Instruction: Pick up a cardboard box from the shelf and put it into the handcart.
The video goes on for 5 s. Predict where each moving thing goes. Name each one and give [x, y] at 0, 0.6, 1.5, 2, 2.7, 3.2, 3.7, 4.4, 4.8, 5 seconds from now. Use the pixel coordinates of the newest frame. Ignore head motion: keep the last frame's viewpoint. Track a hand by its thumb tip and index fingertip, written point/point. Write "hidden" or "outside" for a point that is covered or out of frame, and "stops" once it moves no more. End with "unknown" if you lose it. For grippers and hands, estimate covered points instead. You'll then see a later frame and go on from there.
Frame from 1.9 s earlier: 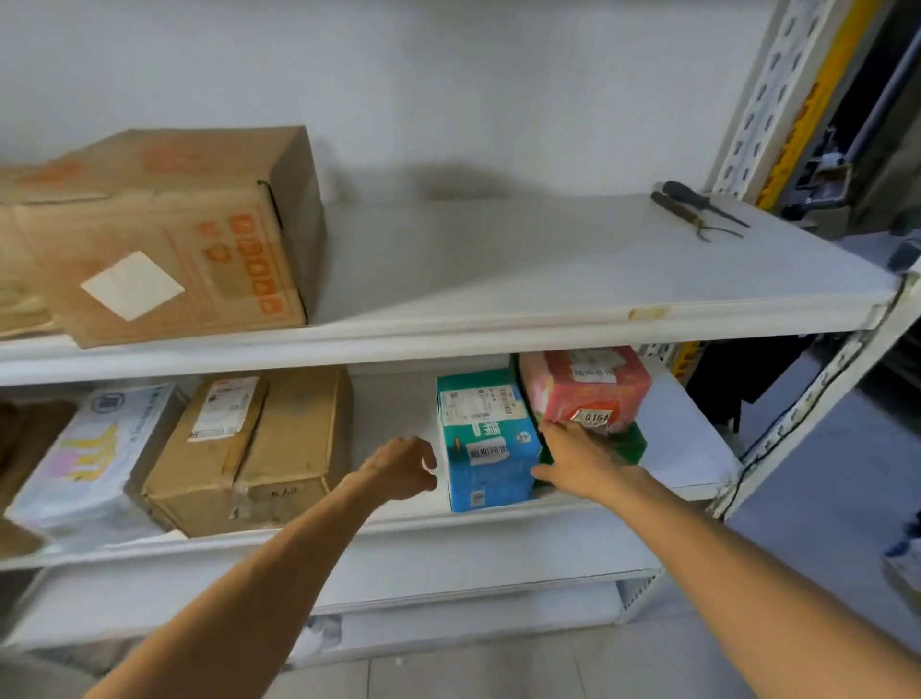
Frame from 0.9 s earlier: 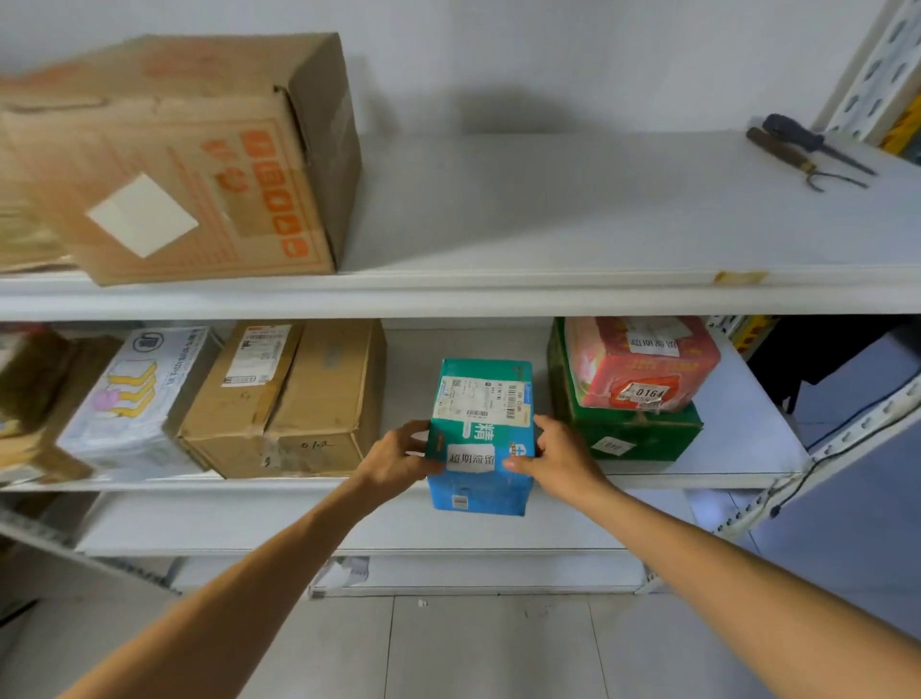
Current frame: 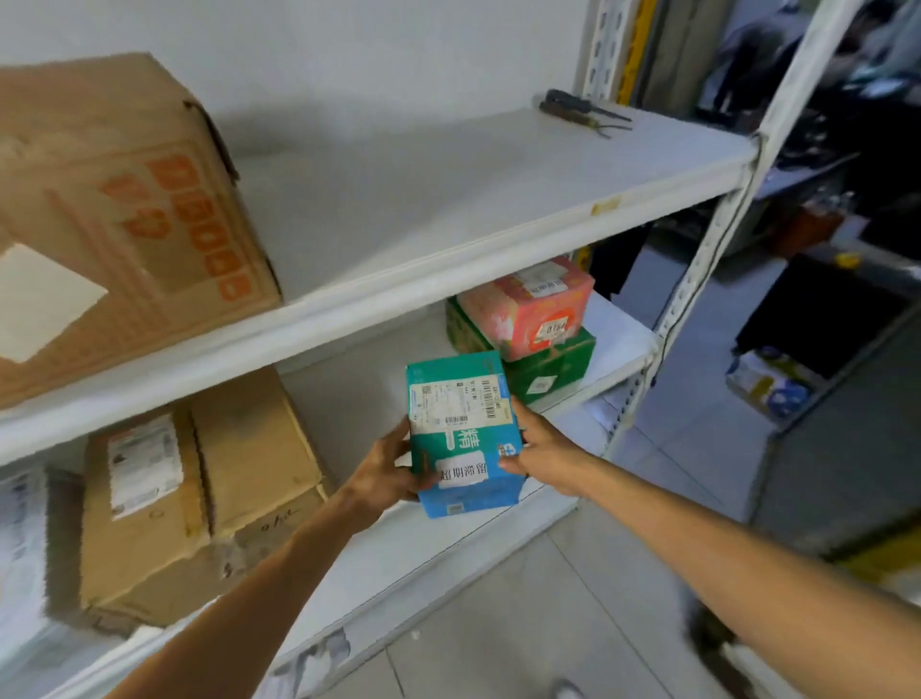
teal and blue box: [463, 432] [829, 670] hidden hidden hidden outside outside outside outside outside
left hand: [440, 479]/[432, 417] [744, 688]/[816, 607] unknown
right hand: [503, 464]/[491, 393] outside unknown

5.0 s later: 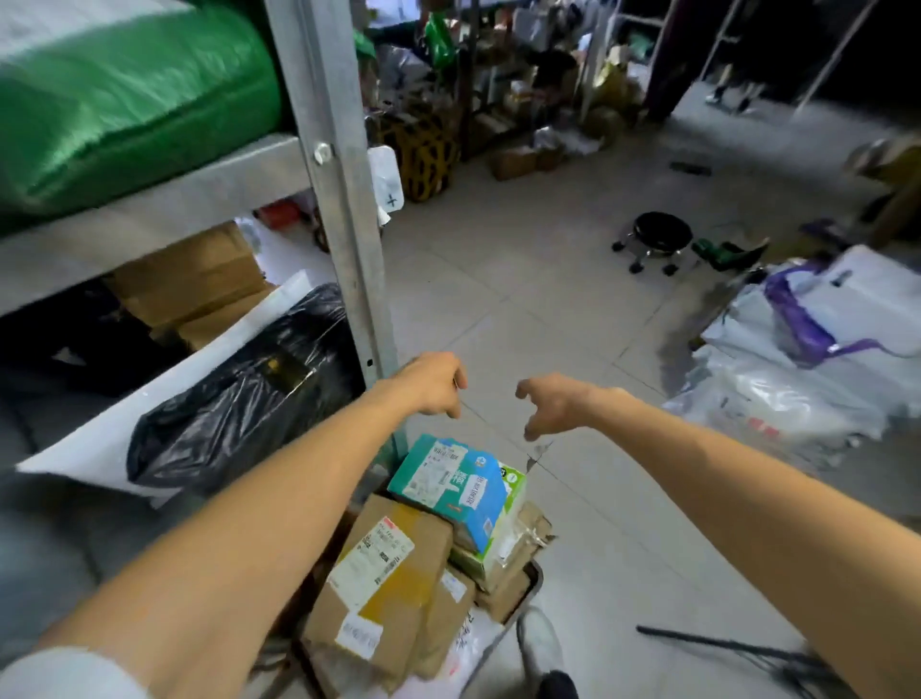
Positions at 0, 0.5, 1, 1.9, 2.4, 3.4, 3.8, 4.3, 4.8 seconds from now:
left hand: [457, 415]/[460, 387] [464, 440]/[484, 406] outside/[238, 622] unknown
right hand: [524, 431]/[520, 389] [580, 508]/[592, 430] outside/[400, 588] unknown

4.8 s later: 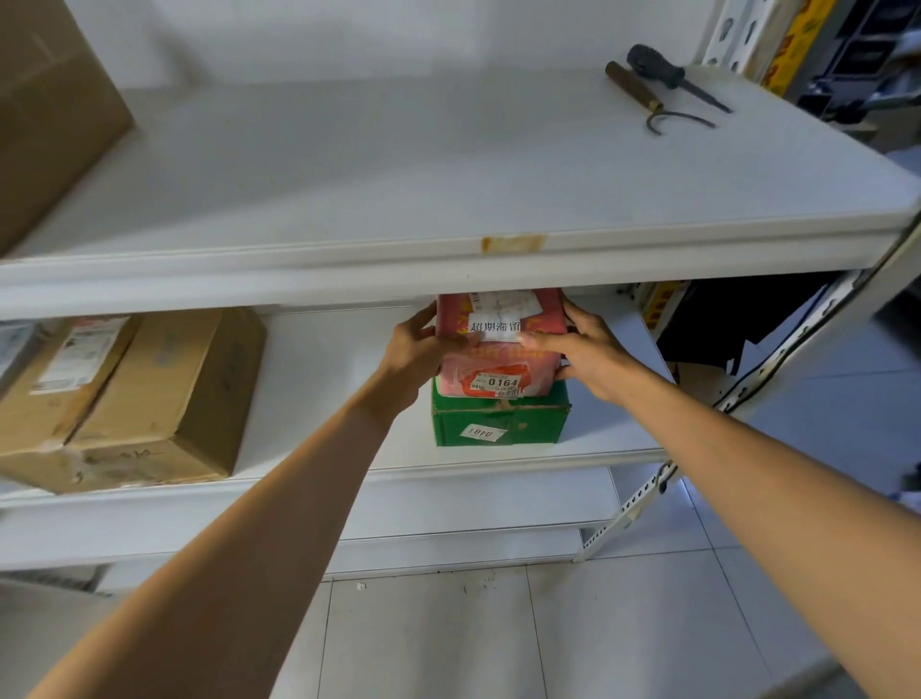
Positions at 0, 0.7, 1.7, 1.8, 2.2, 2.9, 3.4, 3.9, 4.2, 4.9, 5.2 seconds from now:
red box with white label: [499, 342] [496, 356] [481, 428] [497, 466] outside hidden hidden hidden hidden hidden hidden
left hand: [479, 347]/[465, 306] [466, 379]/[449, 312] [424, 471]/[465, 391] [438, 499]/[475, 426] outside unknown
right hand: [517, 338]/[526, 299] [511, 370]/[523, 304] [474, 492]/[542, 402] [477, 538]/[566, 448] outside unknown

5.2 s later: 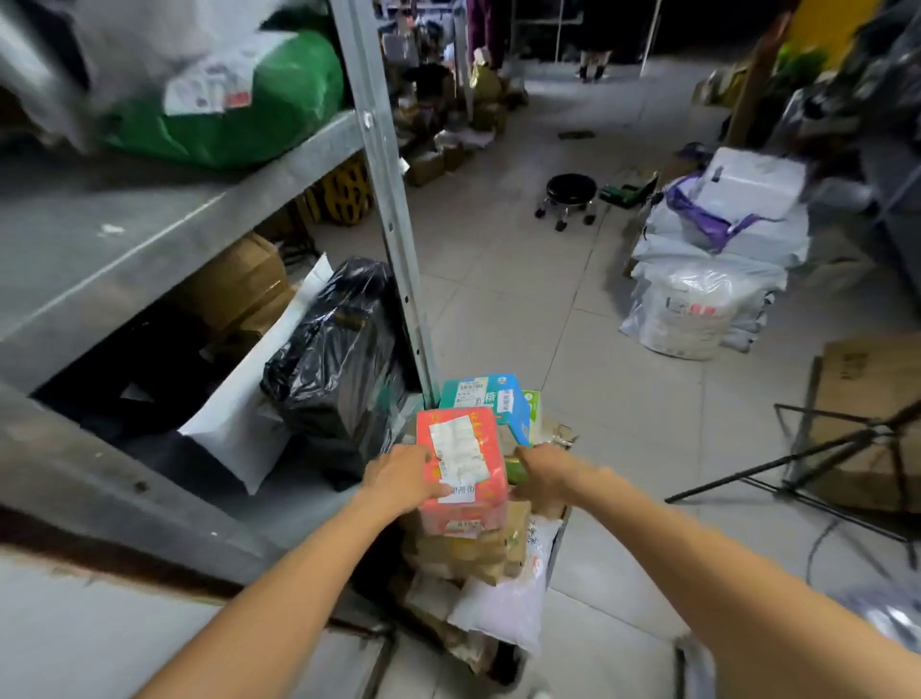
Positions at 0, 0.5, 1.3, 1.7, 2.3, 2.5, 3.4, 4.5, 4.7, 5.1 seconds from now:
left hand: [453, 491]/[436, 465] [398, 601]/[377, 538] outside unknown
right hand: [510, 493]/[512, 466] [444, 621]/[468, 532] outside unknown

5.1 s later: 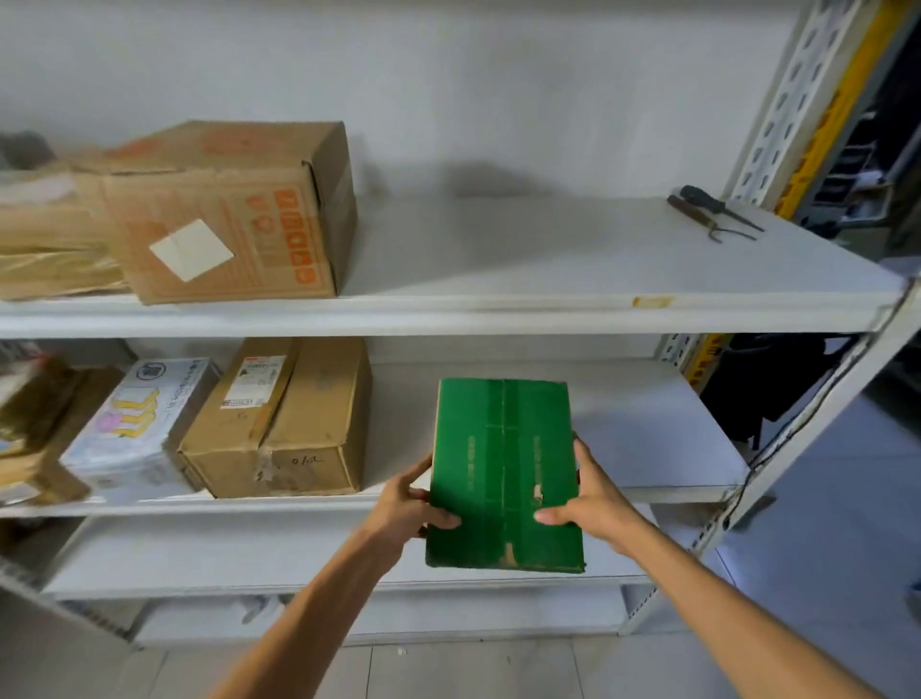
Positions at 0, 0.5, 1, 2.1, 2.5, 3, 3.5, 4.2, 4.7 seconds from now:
green cardboard box: [504, 474] [507, 473] [525, 462] [480, 480] [461, 466] [451, 468] [495, 464] [488, 429] [477, 413]
left hand: [446, 532]/[440, 458] [458, 532]/[439, 466] [481, 512]/[454, 443] [398, 469]/[435, 481] [384, 459]/[422, 465] [389, 480]/[423, 475] [447, 491]/[437, 452] [448, 445]/[430, 423] [443, 427]/[422, 406]
right hand: [532, 525]/[567, 436] [546, 512]/[572, 472] [563, 511]/[574, 465] [585, 492]/[555, 446] [561, 490]/[547, 428] [534, 461]/[539, 414] [547, 453]/[548, 437] [523, 437]/[529, 406] [513, 436]/[526, 406]

